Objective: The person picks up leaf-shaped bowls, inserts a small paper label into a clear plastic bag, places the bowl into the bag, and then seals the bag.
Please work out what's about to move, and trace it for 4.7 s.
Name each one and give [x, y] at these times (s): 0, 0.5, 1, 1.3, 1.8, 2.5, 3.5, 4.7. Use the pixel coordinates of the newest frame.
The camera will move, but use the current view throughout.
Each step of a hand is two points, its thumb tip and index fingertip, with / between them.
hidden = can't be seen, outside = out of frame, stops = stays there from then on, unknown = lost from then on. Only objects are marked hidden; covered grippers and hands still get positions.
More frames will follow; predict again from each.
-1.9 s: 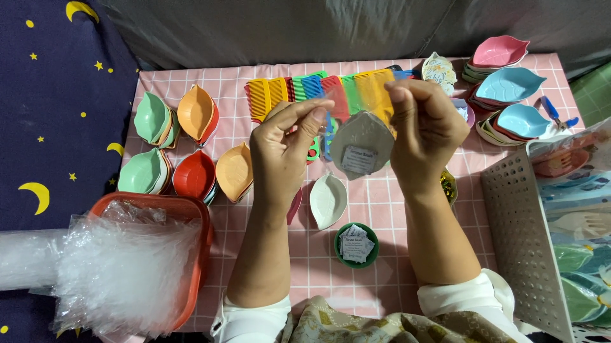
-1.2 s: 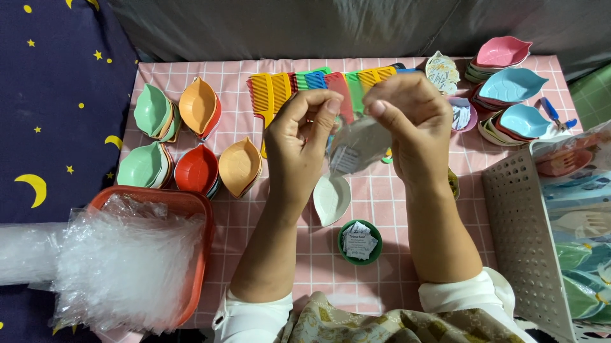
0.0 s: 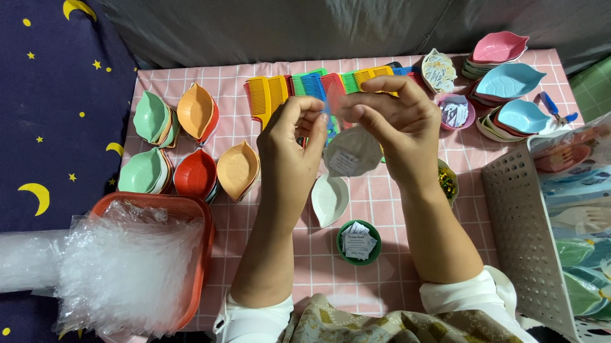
white leaf bowl with label in clear plastic bag: [353, 151] [349, 147] [349, 132] [361, 134] [366, 142] [356, 139] [352, 147] [350, 148]
left hand: [320, 115]/[320, 107] [316, 114]/[321, 113] [299, 100]/[305, 103] [313, 102]/[311, 101] [318, 103]/[321, 108] [320, 109]/[319, 108] [331, 113]/[331, 105] [323, 108]/[324, 113]
right hand: [356, 107]/[366, 88] [343, 119]/[353, 91] [369, 99]/[371, 91] [372, 100]/[374, 95] [384, 86]/[392, 83] [361, 103]/[366, 104] [349, 103]/[348, 81] [337, 111]/[340, 89]

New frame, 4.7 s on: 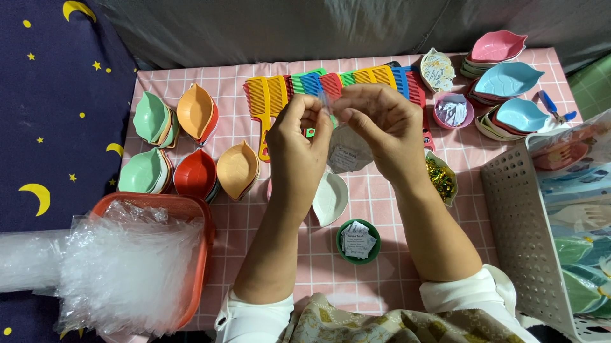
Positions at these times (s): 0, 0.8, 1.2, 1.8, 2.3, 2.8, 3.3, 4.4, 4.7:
left hand: [322, 108]/[323, 113] [340, 116]/[337, 110] [336, 111]/[336, 109] [323, 104]/[326, 110] [340, 116]/[338, 110] [340, 114]/[337, 112] [326, 107]/[326, 106] [332, 107]/[331, 112] [332, 107]/[334, 113]
right hand: [336, 111]/[339, 89] [355, 100]/[355, 91] [348, 101]/[355, 84] [333, 110]/[329, 106] [343, 105]/[335, 101] [351, 108]/[338, 97] [342, 112]/[335, 107] [346, 113]/[340, 111] [347, 112]/[340, 106]

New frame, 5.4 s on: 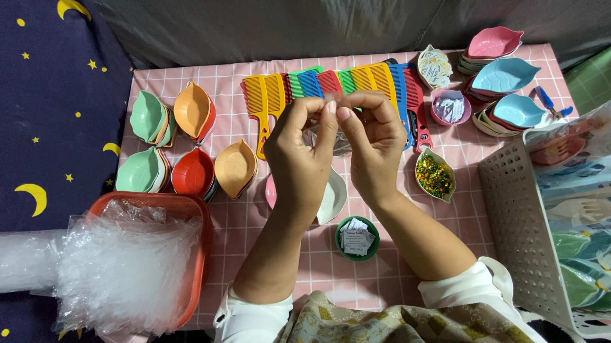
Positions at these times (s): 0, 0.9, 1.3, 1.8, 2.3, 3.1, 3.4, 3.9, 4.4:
white leaf bowl with label in clear plastic bag: [339, 139] [348, 141] [350, 172] [360, 171] [349, 142] [338, 175] [352, 185] [386, 193] [409, 191]
left hand: [329, 104]/[330, 114] [338, 116]/[346, 116] [351, 135]/[366, 119] [356, 129]/[374, 126] [331, 91]/[352, 93] [329, 132]/[341, 135] [350, 142]/[361, 147] [399, 154]/[406, 159] [429, 155]/[434, 161]
right hand: [341, 107]/[338, 98] [348, 117]/[347, 105] [366, 127]/[365, 127] [374, 116]/[364, 112] [438, 141]/[438, 136] [430, 147]/[431, 143] [433, 145]/[434, 139] [441, 146]/[443, 142] [437, 151]/[440, 147]

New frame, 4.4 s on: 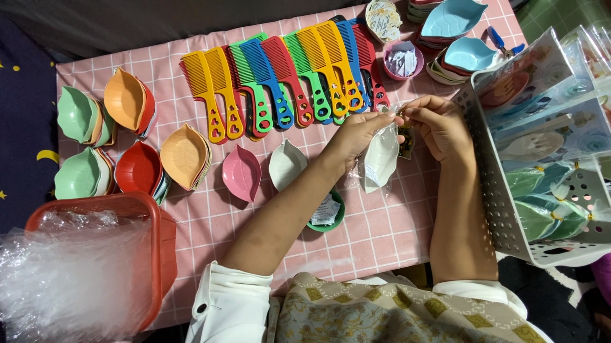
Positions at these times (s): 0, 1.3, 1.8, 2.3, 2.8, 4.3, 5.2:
white leaf bowl with label in clear plastic bag: [380, 156] [369, 150] [349, 153] [358, 153] hidden [305, 188] [296, 191]
gold twist tie: [400, 115] [399, 117] [400, 127] [380, 130] [332, 161] [294, 158] hidden
left hand: [396, 116]/[402, 121] [397, 117]/[398, 124] [379, 119]/[383, 124] [362, 145]/[364, 152] [323, 174]/[327, 173] [292, 163]/[297, 160] [294, 180]/[298, 168]
right hand: [404, 111]/[407, 105] [393, 128]/[395, 123] [401, 131]/[403, 130] [382, 141]/[376, 124] [331, 166]/[328, 160] [301, 161]/[297, 158] [303, 176]/[301, 174]

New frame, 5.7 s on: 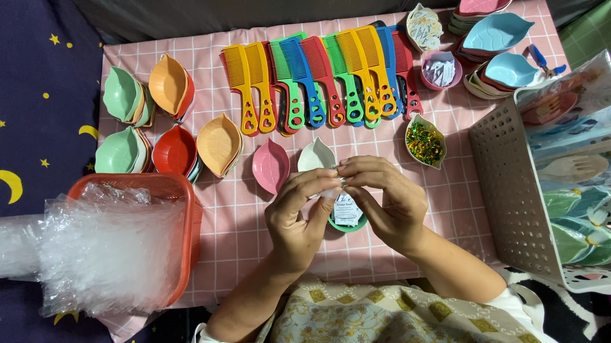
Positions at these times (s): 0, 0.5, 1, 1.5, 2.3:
white leaf bowl with label in clear plastic bag: [336, 194] [353, 210] stops
left hand: [337, 188]/[339, 183] [348, 196]/[352, 196] [346, 194]/[356, 194] [337, 182]/[318, 170] [335, 180]/[322, 167]
right hand: [344, 186]/[345, 184] [354, 188]/[351, 189] [351, 186]/[350, 185] [346, 192]/[340, 184] [357, 171]/[352, 174]

